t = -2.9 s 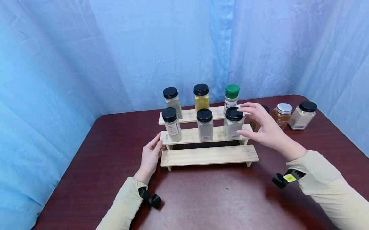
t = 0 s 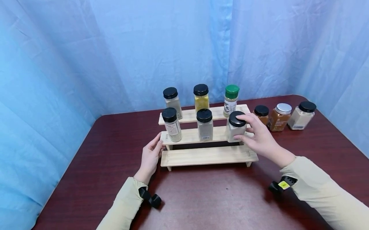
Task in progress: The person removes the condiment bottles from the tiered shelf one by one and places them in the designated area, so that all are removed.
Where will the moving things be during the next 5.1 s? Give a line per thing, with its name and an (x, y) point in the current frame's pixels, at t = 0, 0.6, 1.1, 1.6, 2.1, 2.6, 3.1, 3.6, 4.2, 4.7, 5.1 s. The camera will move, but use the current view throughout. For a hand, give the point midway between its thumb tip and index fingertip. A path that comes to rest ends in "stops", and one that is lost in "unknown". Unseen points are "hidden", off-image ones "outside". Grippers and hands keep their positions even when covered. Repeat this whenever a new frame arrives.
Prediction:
square jar of cream powder with black lid: (236, 127) (254, 128) (269, 127) (267, 133) (264, 134) stops
right hand: (238, 127) (257, 127) (271, 127) (270, 132) (267, 133) (269, 133) (270, 131) (269, 131) (270, 131) (269, 131) (271, 125)

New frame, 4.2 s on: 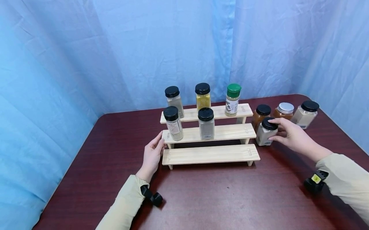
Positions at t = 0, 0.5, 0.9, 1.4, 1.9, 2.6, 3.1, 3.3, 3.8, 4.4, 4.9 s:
right hand: (272, 130) (271, 130) (273, 124) (263, 118) (244, 121) (219, 120) (208, 120) stops

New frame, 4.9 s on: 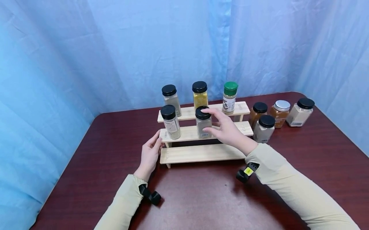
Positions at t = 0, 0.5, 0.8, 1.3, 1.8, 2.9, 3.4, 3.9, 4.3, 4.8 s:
square jar of gray powder with black lid: (204, 122) (204, 125) (206, 128) (216, 133) (230, 140) (280, 148) (293, 139) (291, 133) (287, 132) (285, 130)
right hand: (205, 120) (206, 122) (208, 126) (218, 130) (232, 139) (283, 147) (298, 138) (297, 133) (292, 131) (292, 129)

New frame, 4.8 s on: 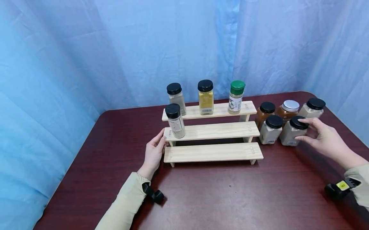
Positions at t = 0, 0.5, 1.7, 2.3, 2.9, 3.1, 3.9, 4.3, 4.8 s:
right hand: (301, 131) (300, 129) (300, 122) (263, 126) (233, 127) (226, 128) (194, 120) (182, 118) (177, 120)

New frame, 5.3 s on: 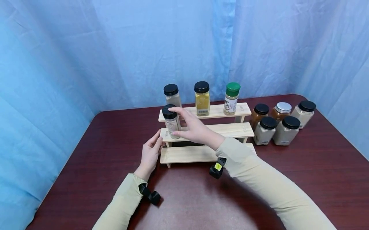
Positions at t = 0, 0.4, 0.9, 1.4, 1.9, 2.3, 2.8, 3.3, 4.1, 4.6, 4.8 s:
round white-labeled spice bottle with black lid: (172, 121) (171, 122) (173, 122) (177, 124) (187, 129) (198, 133) (210, 138) (229, 141) (267, 146) (289, 143) (295, 145)
right hand: (174, 121) (174, 119) (175, 119) (179, 122) (190, 127) (202, 133) (214, 138) (231, 141) (272, 144) (293, 140) (299, 143)

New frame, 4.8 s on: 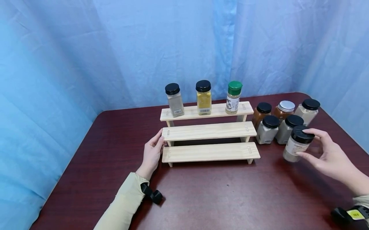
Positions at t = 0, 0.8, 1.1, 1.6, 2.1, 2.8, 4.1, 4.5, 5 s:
round white-labeled spice bottle with black lid: (298, 144) (323, 134) (323, 130) (317, 128) (315, 128) stops
right hand: (302, 142) (329, 129) (329, 124) (323, 124) (321, 122) (320, 122) (330, 114) (308, 117) (284, 117)

